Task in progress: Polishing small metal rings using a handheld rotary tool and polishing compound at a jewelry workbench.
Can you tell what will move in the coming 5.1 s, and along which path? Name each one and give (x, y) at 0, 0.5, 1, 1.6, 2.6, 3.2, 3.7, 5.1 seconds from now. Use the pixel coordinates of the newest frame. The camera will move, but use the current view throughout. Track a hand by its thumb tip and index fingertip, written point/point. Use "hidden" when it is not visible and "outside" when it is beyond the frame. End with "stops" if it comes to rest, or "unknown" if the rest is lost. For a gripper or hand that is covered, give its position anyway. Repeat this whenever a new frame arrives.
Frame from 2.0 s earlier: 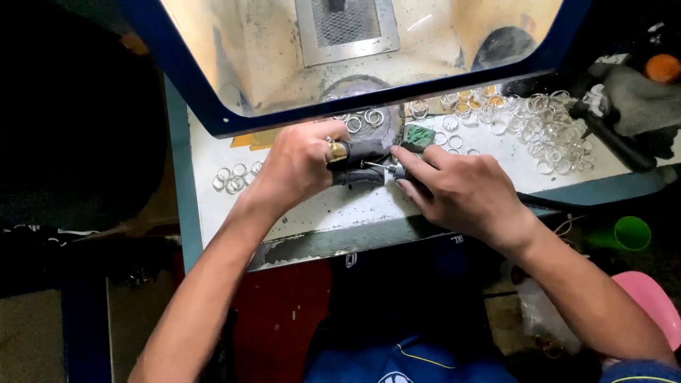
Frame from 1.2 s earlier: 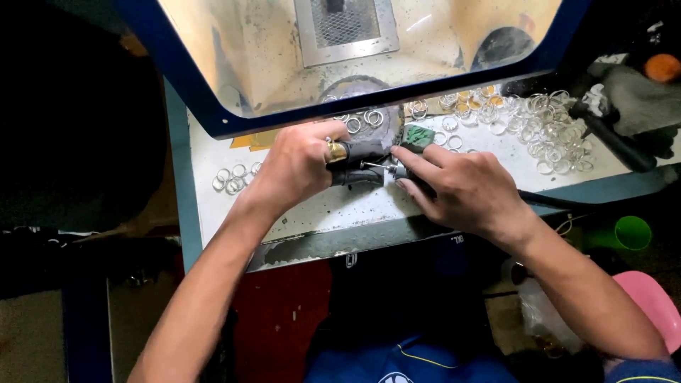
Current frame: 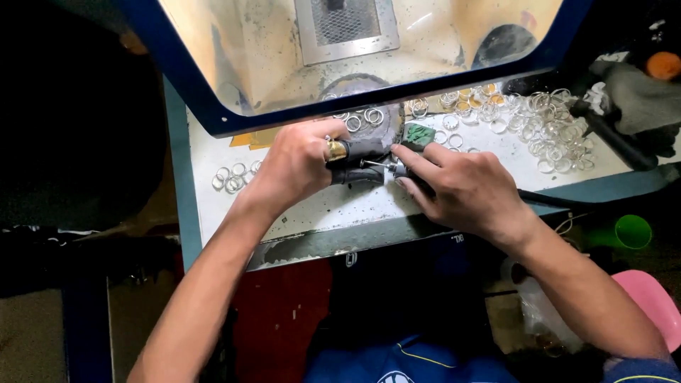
handheld rotary polishing tool: (402, 170) (402, 171) (401, 170) (402, 170) (437, 170) (455, 186) (460, 242) (399, 268)
left hand: (329, 160)/(342, 152) (328, 159)/(343, 152) (329, 156)/(341, 151) (329, 156)/(343, 151) (347, 192)/(309, 179) (265, 232)/(235, 221) (404, 263)/(381, 253) (397, 241)/(428, 205)
right hand: (405, 180)/(394, 147) (408, 181)/(394, 149) (407, 181)/(393, 146) (406, 181)/(392, 145) (434, 182)/(433, 143) (447, 200)/(445, 158) (437, 272)/(432, 212) (421, 276)/(483, 193)

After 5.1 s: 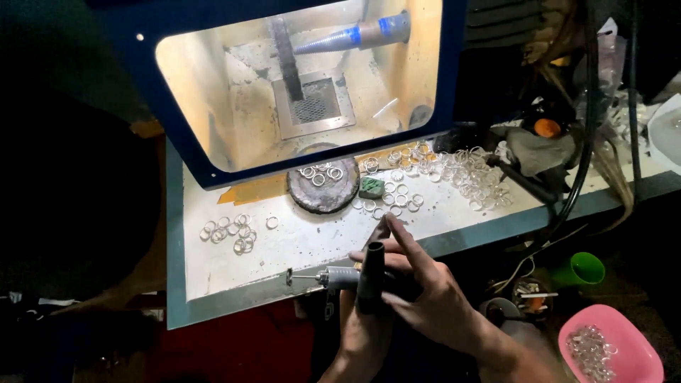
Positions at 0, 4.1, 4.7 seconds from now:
handheld rotary polishing tool: (346, 279) (396, 256) (380, 213)
left hand: (354, 268)/(379, 238) (374, 309)/(380, 279) (333, 280)/(325, 265)
right hand: (368, 289)/(397, 212) (406, 273)/(399, 232) (383, 227)/(389, 207)

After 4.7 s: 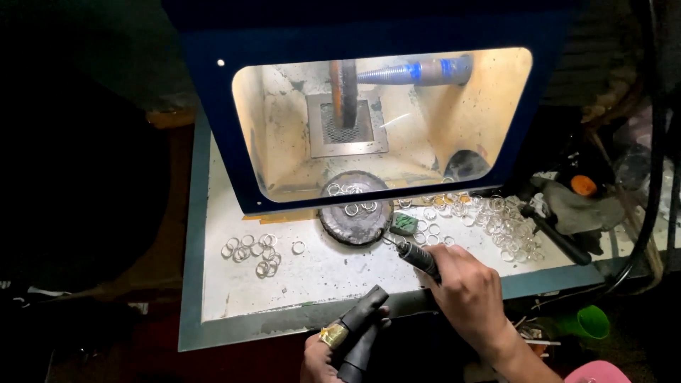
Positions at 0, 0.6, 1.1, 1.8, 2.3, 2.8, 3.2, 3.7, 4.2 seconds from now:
handheld rotary polishing tool: (417, 256) (395, 252) (367, 250) (372, 222) (415, 231) (439, 248) (432, 248) (433, 248) (402, 260)
left hand: (370, 325)/(359, 306) (337, 292)/(330, 269) (322, 275)/(328, 285) (328, 255)/(340, 249) (336, 250)/(342, 252) (330, 253)/(337, 264) (325, 252)/(336, 263) (333, 250)/(341, 252) (338, 245)/(348, 243)
right hand: (418, 270)/(427, 252) (388, 266)/(397, 252) (368, 260)/(374, 250) (361, 242)/(373, 232) (405, 239)/(411, 219) (432, 256)/(440, 228) (424, 258)/(435, 231) (426, 256)/(435, 234) (405, 271)/(394, 235)

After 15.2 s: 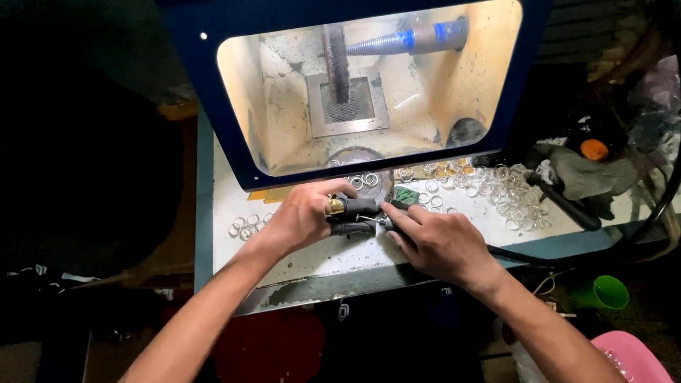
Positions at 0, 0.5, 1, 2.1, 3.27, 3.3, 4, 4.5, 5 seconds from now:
handheld rotary polishing tool: (392, 226) (392, 227) (430, 228) (413, 226) (406, 234) (405, 235) (406, 252) (416, 238) (388, 232)
left hand: (336, 218)/(350, 211) (337, 219)/(348, 213) (336, 213)/(349, 210) (265, 274)/(245, 233) (342, 289)/(315, 272) (346, 291)/(323, 272) (385, 279)/(386, 253) (376, 270)/(366, 245) (350, 264)/(349, 250)
right hand: (395, 236)/(383, 205) (395, 236)/(384, 207) (427, 240)/(422, 208) (407, 239)/(407, 200) (396, 246)/(395, 210) (395, 248)/(390, 212) (393, 276)/(379, 209) (395, 254)/(390, 199) (362, 252)/(384, 185)

